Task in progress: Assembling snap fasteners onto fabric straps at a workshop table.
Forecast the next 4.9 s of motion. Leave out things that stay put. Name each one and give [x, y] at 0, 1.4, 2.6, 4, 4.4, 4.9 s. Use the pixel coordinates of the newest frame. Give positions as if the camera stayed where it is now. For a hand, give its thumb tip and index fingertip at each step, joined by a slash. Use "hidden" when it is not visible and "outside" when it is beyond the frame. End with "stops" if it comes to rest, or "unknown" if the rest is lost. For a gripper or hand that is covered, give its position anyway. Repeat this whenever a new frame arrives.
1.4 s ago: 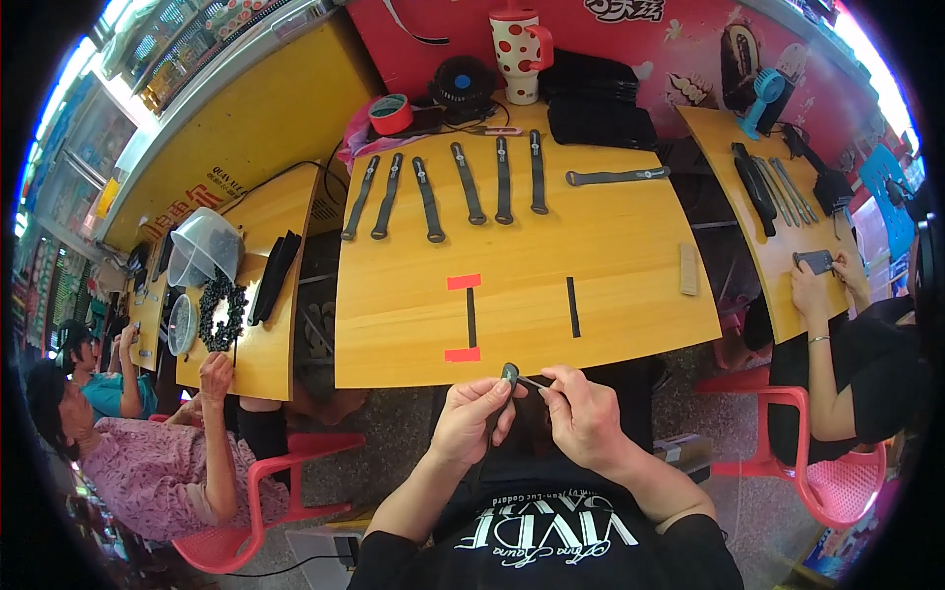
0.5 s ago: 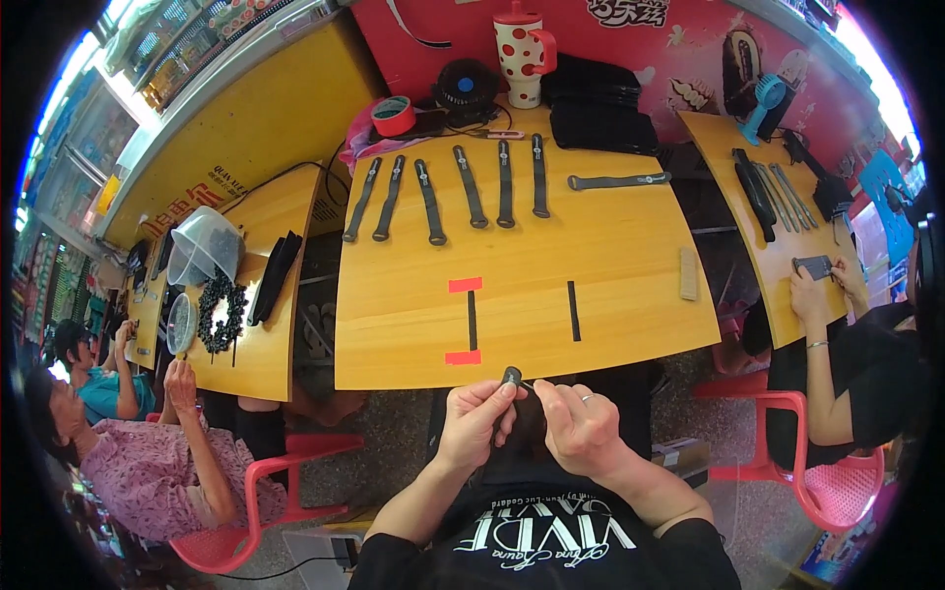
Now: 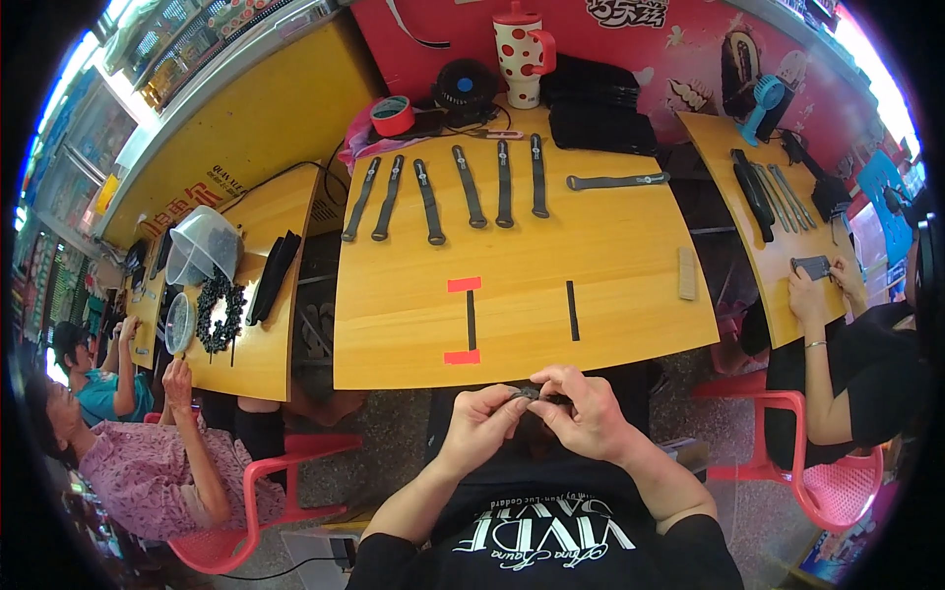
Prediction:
dark gray strap with white logo: [526, 394] [515, 445] [520, 460] [520, 457] [518, 458] [515, 447]
thin metal screwdriver: [548, 394] [609, 436] [553, 404] [552, 407] [555, 417] [549, 403]
right hand: [538, 403]/[539, 381] [597, 438]/[609, 435] [542, 426]/[570, 403] [547, 424]/[581, 408] [547, 432]/[585, 411] [531, 429]/[570, 413]

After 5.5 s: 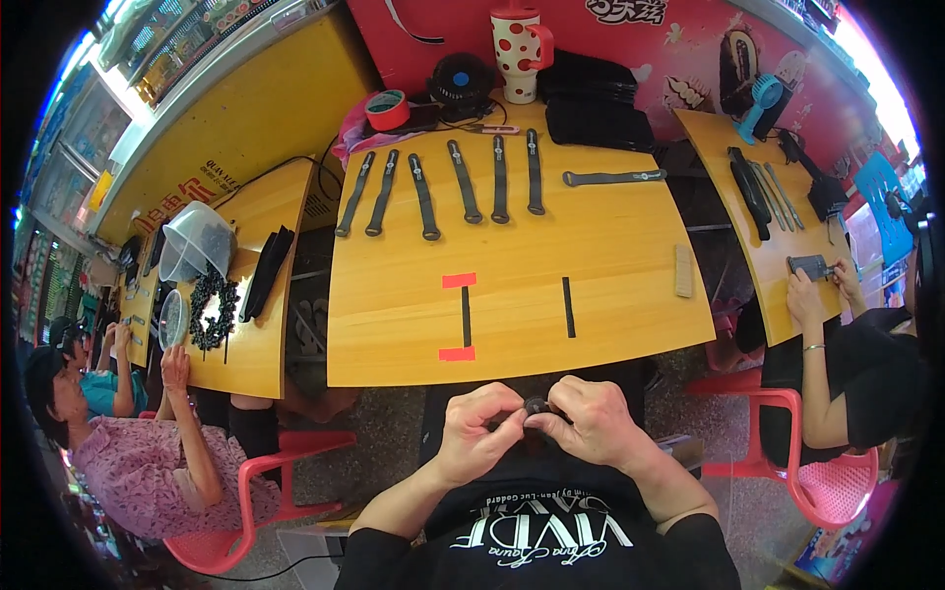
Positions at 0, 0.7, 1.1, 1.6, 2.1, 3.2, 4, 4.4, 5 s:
dark gray strap with white logo: [534, 407] [527, 448] [526, 459] [407, 394] [365, 326] [348, 320] [348, 320] [354, 326] [444, 409]
dark gray strap with white logo: hidden hidden hidden [503, 496] [521, 502] [641, 222] [629, 215] stops
thin metal screwdriver: [549, 406] hidden hidden hidden hidden [710, 209] [705, 206] [694, 303] [494, 398]
left hand: [521, 413]/[521, 411] [519, 410]/[527, 416] [528, 419]/[535, 427] [365, 346]/[381, 362] [336, 270]/[333, 284] [605, 219]/[608, 221] [578, 200]/[560, 189] [340, 275]/[325, 288] [437, 369]/[458, 369]
right hand: [526, 426]/[562, 413] [533, 429]/[563, 421] [530, 435]/[571, 426] [506, 503]/[554, 477] [565, 499]/[598, 473] [702, 202]/[694, 238] [691, 198]/[700, 224] [695, 313]/[691, 303] [516, 406]/[506, 395]

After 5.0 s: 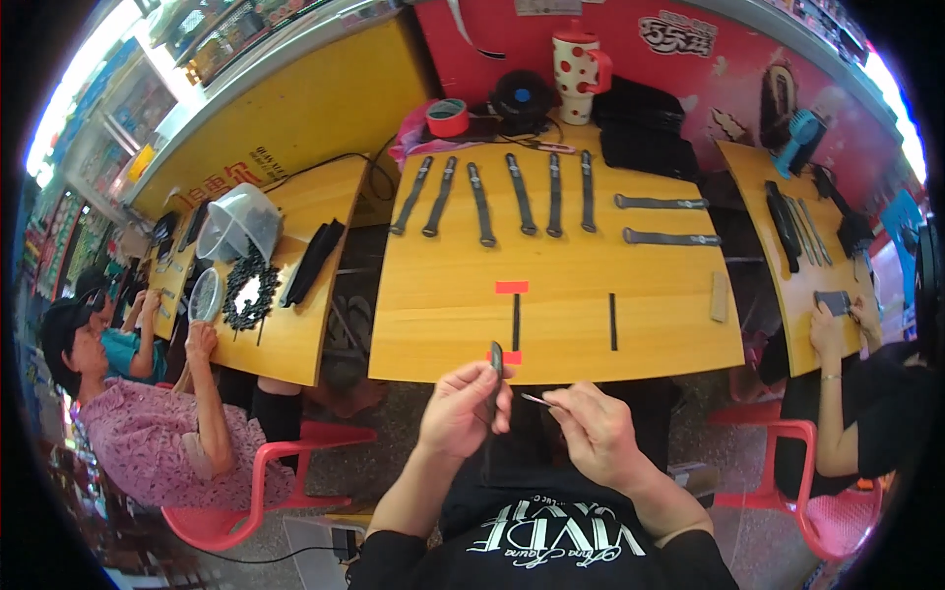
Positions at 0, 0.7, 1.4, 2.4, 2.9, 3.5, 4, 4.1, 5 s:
dark gray strap with white logo: [492, 406] [536, 414] [538, 398] [546, 391] [550, 418] [553, 393] [561, 397] [560, 406] [549, 411]
thin metal screwdriver: [539, 400] [568, 384] [566, 390] [561, 395] [570, 418] [568, 402] [572, 408] [572, 409] [579, 420]
left hand: [486, 368]/[506, 370] [537, 376]/[555, 376] [544, 383]/[553, 385] [547, 400]/[553, 409] [547, 427]/[532, 437] [557, 403]/[561, 417] [559, 402]/[555, 415] [559, 412]/[552, 422] [549, 418]/[561, 427]
right hand: [558, 409]/[552, 397] [581, 404]/[582, 387] [581, 416]/[581, 388] [577, 405]/[570, 387] [583, 424]/[561, 419] [576, 402]/[581, 378] [573, 403]/[567, 376] [570, 413]/[559, 384] [583, 431]/[587, 414]

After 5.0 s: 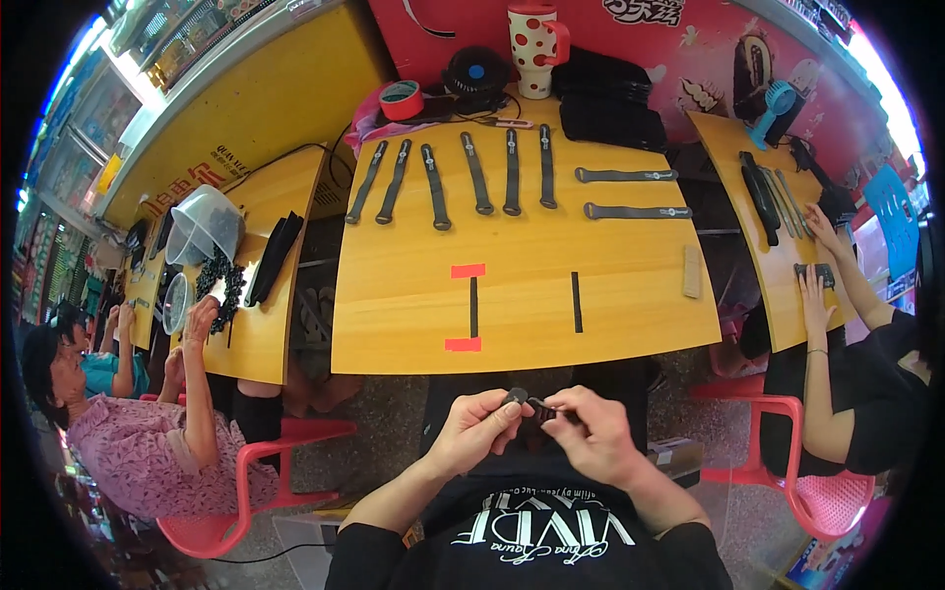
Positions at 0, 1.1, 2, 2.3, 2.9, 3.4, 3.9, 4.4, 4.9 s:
dark gray strap with white logo: [515, 398] [506, 408] [525, 417] [517, 453] [519, 460] [517, 460] [505, 423] [515, 432] [360, 390]
left hand: [516, 406]/[529, 414] [509, 392]/[531, 406] [520, 406]/[531, 406] [521, 415]/[530, 419] [519, 414]/[528, 418] [518, 415]/[527, 421] [492, 399]/[503, 402] [516, 435]/[526, 445] [311, 338]/[325, 352]
right hand: [551, 419]/[554, 402] [547, 408]/[546, 397] [540, 409]/[548, 407] [541, 416]/[547, 415] [538, 424]/[549, 423] [529, 427]/[551, 422] [514, 469]/[536, 460] [513, 483]/[522, 458] [524, 514]/[525, 498]

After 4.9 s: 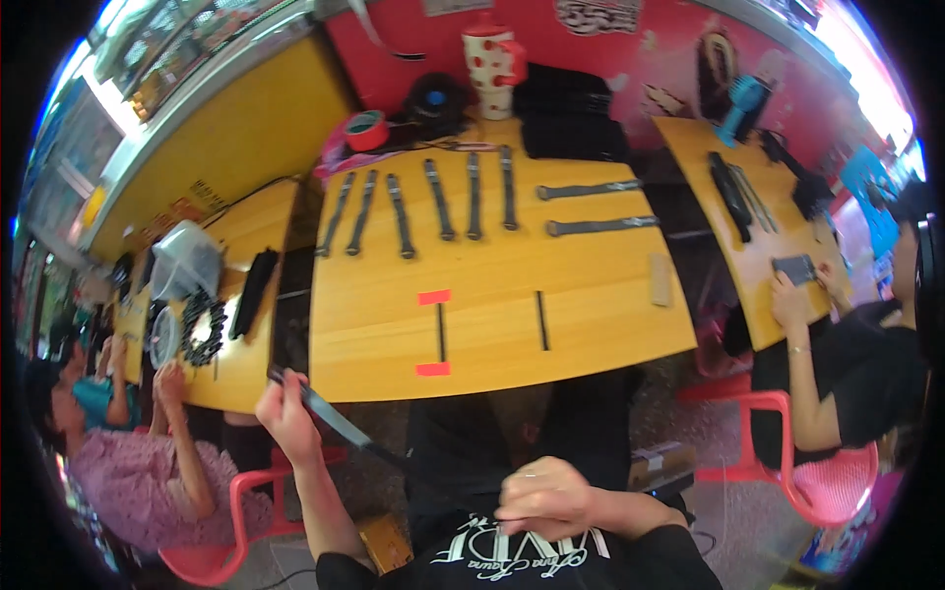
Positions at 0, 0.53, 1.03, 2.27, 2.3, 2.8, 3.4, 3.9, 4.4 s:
dark gray strap with white logo: [337, 420] [342, 336] [338, 328] stops
dark gray strap with white logo: [458, 494] [530, 505] [561, 431] [366, 324] stops
thin metal screwdriver: hidden hidden [578, 434] [614, 279] [616, 279] [617, 276] [605, 281] [603, 280] [611, 251]
left hand: [286, 372]/[301, 385] [341, 289]/[338, 305] [547, 452]/[554, 426] [370, 339]/[373, 350] stops
right hand: [500, 531]/[497, 516] [579, 476]/[590, 471] [563, 447]/[573, 440] [620, 290]/[612, 281] [621, 289]/[613, 280] [621, 285]/[614, 278] [613, 293]/[605, 279] [610, 295]/[605, 283] [613, 261]/[608, 250]

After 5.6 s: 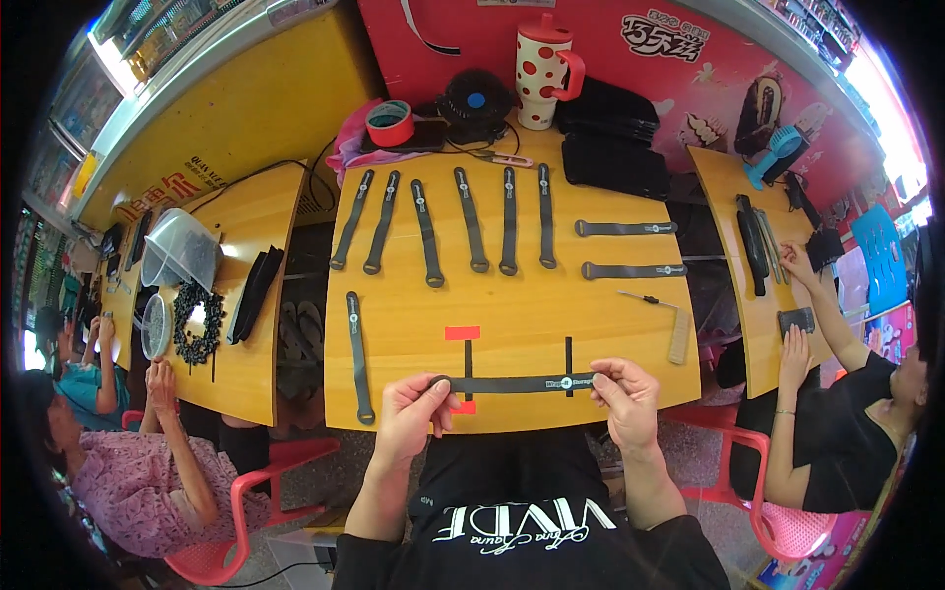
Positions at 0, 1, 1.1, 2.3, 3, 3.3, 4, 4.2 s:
dark gray strap with white logo: [514, 385] [514, 356] stops
left hand: [445, 382]/[456, 387] [447, 358]/[444, 371] [445, 358]/[440, 371] unknown
right hand: [596, 379]/[594, 367] [592, 350]/[596, 349] stops

